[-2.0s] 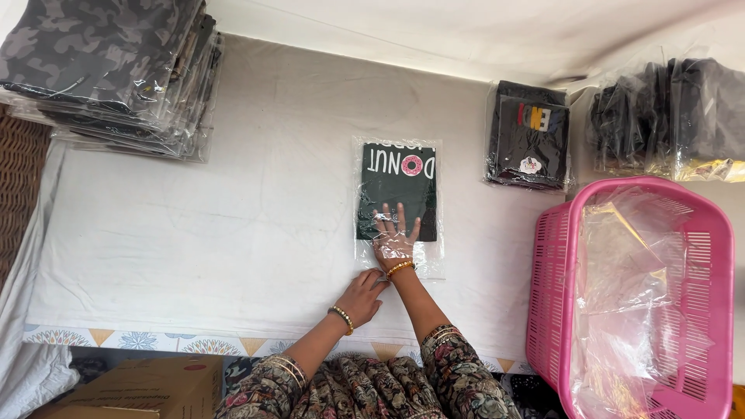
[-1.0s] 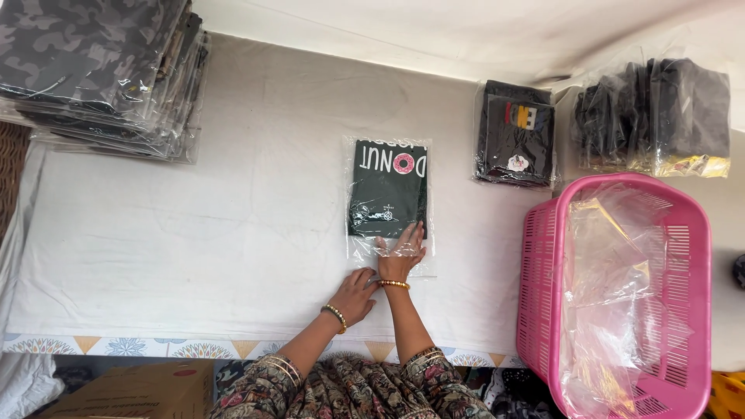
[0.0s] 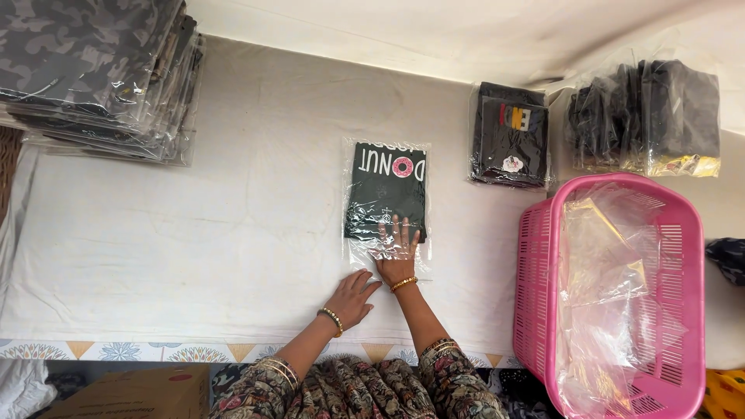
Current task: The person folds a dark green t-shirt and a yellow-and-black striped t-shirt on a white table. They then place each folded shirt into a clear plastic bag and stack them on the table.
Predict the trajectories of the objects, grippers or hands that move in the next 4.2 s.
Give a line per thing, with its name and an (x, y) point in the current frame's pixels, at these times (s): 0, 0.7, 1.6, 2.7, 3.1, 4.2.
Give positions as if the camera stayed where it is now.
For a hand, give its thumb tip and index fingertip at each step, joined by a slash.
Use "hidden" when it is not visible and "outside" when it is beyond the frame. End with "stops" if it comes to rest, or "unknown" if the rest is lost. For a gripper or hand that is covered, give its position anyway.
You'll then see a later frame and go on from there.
dark green DONUT t-shirt in clear bag: (387, 194) (385, 189) (390, 195) (389, 207) (387, 218) (540, 108)
left hand: (370, 306)/(379, 282) (376, 310)/(383, 284) (364, 261)/(375, 245) (348, 238)/(337, 242) (353, 243)/(340, 237) (489, 143)/(480, 124)
right hand: (370, 247)/(382, 220) (362, 240)/(351, 213) (436, 248)/(440, 238) (430, 240)/(440, 244) (416, 252)/(429, 255) (512, 168)/(510, 172)

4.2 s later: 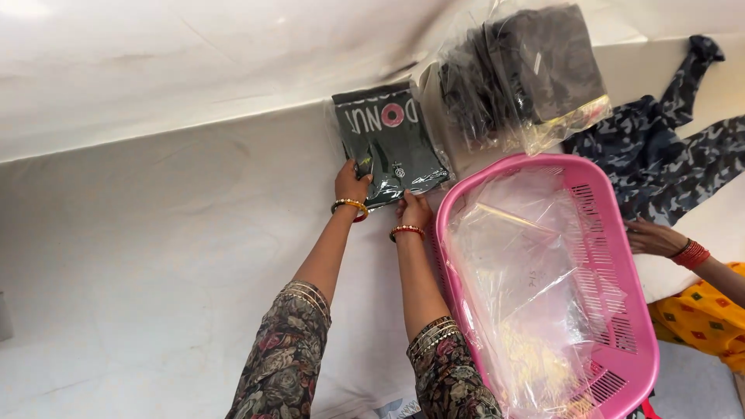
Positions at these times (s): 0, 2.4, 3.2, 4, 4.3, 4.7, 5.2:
dark green DONUT t-shirt in clear bag: (390, 145) (403, 166) stops
yellow-and-black striped t-shirt: hidden hidden outside outside outside (211, 383) (261, 314)
left hand: (370, 176)/(355, 159) outside outside outside outside outside (193, 408)/(186, 405)
right hand: (405, 190)/(407, 193) outside/(291, 396) outside/(300, 400) (305, 391)/(327, 359) (314, 366)/(318, 354) (368, 310)/(369, 306) (369, 346)/(363, 341)

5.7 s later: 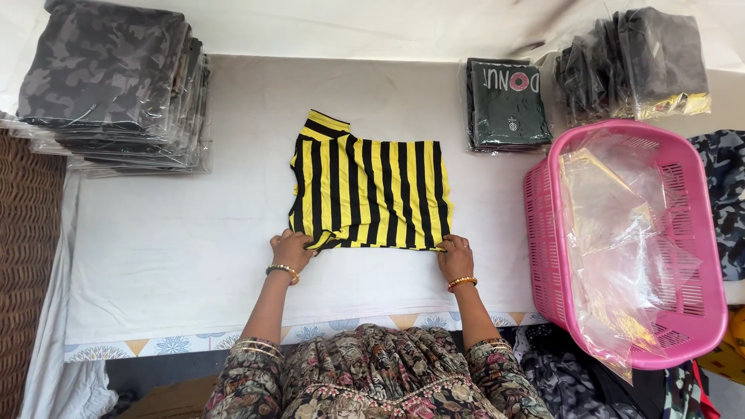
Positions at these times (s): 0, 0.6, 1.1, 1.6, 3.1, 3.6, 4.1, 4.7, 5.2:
yellow-and-black striped t-shirt: (370, 192) (370, 207) (364, 198) (363, 202) (356, 223) (355, 227) (354, 218) stops
left hand: (315, 255)/(312, 242) (304, 262)/(307, 258) (295, 240)/(271, 225) (288, 240)/(281, 244) (290, 214)/(296, 207) (283, 218)/(290, 215) (286, 199)/(276, 197) (326, 221)/(312, 198) (350, 220)/(340, 200)
right hand: (441, 254)/(439, 248) (445, 250)/(444, 244) (434, 240)/(453, 225) (440, 237)/(449, 236) (429, 201)/(424, 199) (422, 200)/(424, 186) (422, 186)/(430, 182) (400, 203)/(411, 180) (434, 200)/(444, 185)

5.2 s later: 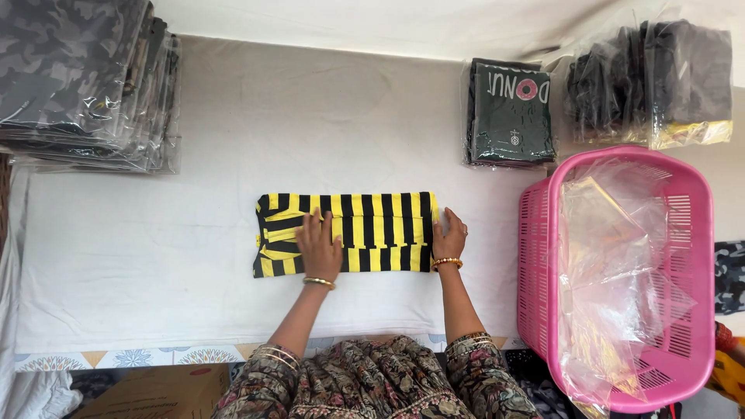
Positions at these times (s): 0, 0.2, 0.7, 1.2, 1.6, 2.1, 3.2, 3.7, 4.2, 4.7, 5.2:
yellow-and-black striped t-shirt: (347, 234) (345, 238) (343, 242) (305, 254) (275, 263) (259, 270) (352, 218) (351, 215) (358, 212) (357, 214) (357, 218)
left hand: (343, 238)/(334, 217) (412, 275)/(417, 268) (421, 311)/(428, 279) (368, 319)/(353, 285) (288, 317)/(272, 294) (251, 301)/(230, 291) (321, 260)/(331, 251) (361, 214)/(365, 195) (320, 186)/(315, 187) (315, 182)/(314, 189) (321, 220)/(323, 227)
right hand: (434, 221)/(446, 206) (436, 215)/(443, 201) (424, 210)/(430, 206) (358, 206)/(350, 205) (270, 213)/(268, 210) (247, 227)/(230, 214) (402, 251)/(395, 243) (377, 192)/(375, 175) (386, 169)/(389, 174) (389, 176)/(395, 173) (395, 212)/(395, 216)

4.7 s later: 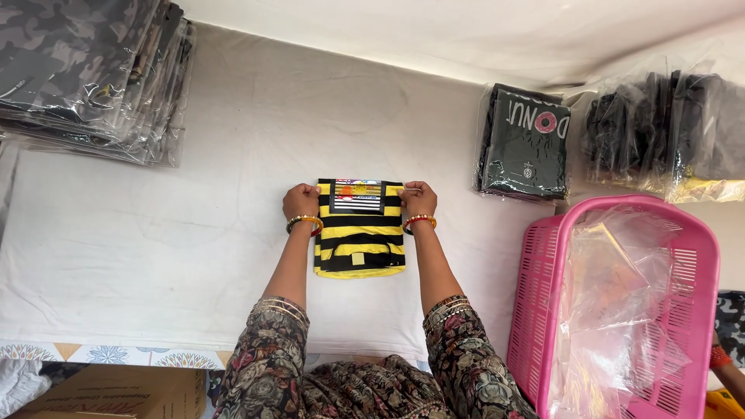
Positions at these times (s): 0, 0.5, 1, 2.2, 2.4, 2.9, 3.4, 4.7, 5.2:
left hand: (320, 188)/(318, 195) (321, 227)/(322, 235) (318, 234)/(317, 243) (319, 253)/(313, 262) (313, 258)/(305, 266) (340, 219)/(341, 210) (318, 181)/(317, 189) (323, 242)/(321, 234) (324, 249)/(316, 260)
right hand: (396, 191)/(403, 188) (398, 228)/(397, 232) (396, 234)/(398, 238) (393, 257)/(396, 262) (393, 260)/(399, 265) (399, 209)/(403, 199) (392, 179)/(393, 186) (395, 244)/(400, 230) (404, 251)/(414, 238)

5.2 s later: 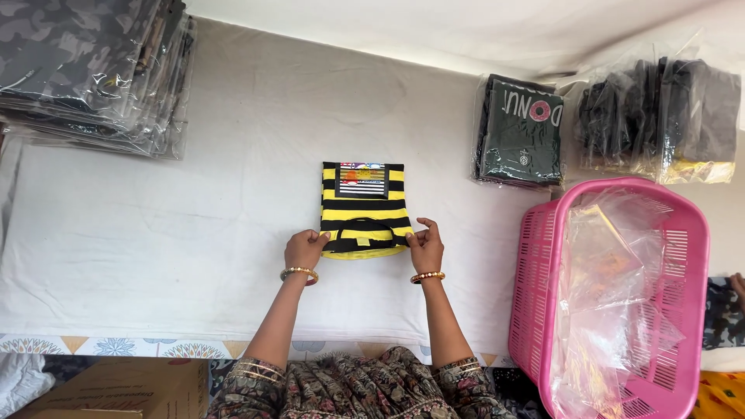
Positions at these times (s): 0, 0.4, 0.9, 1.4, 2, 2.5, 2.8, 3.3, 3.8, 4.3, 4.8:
empty clear plastic bag: hidden hidden hidden hidden hidden hidden hidden (590, 297) (598, 292) (618, 279) (607, 266)
left hand: (329, 235)/(321, 246) (336, 222)/(333, 214) (349, 214)/(340, 187) (343, 203)/(331, 175) (306, 256)/(296, 227) (284, 271)/(272, 243) (207, 302)/(180, 282) (208, 296)/(180, 281) (220, 292)/(195, 274) (222, 291)/(199, 272) (224, 288)/(200, 269)
right hand: (407, 234)/(417, 221) (388, 226)/(397, 206) (381, 218)/(401, 191) (374, 204)/(389, 174) (421, 334)/(445, 312) outside (578, 304)/(615, 291) (565, 328)/(562, 314) (576, 330)/(583, 317) (606, 341)/(626, 334) (629, 350)/(637, 351)

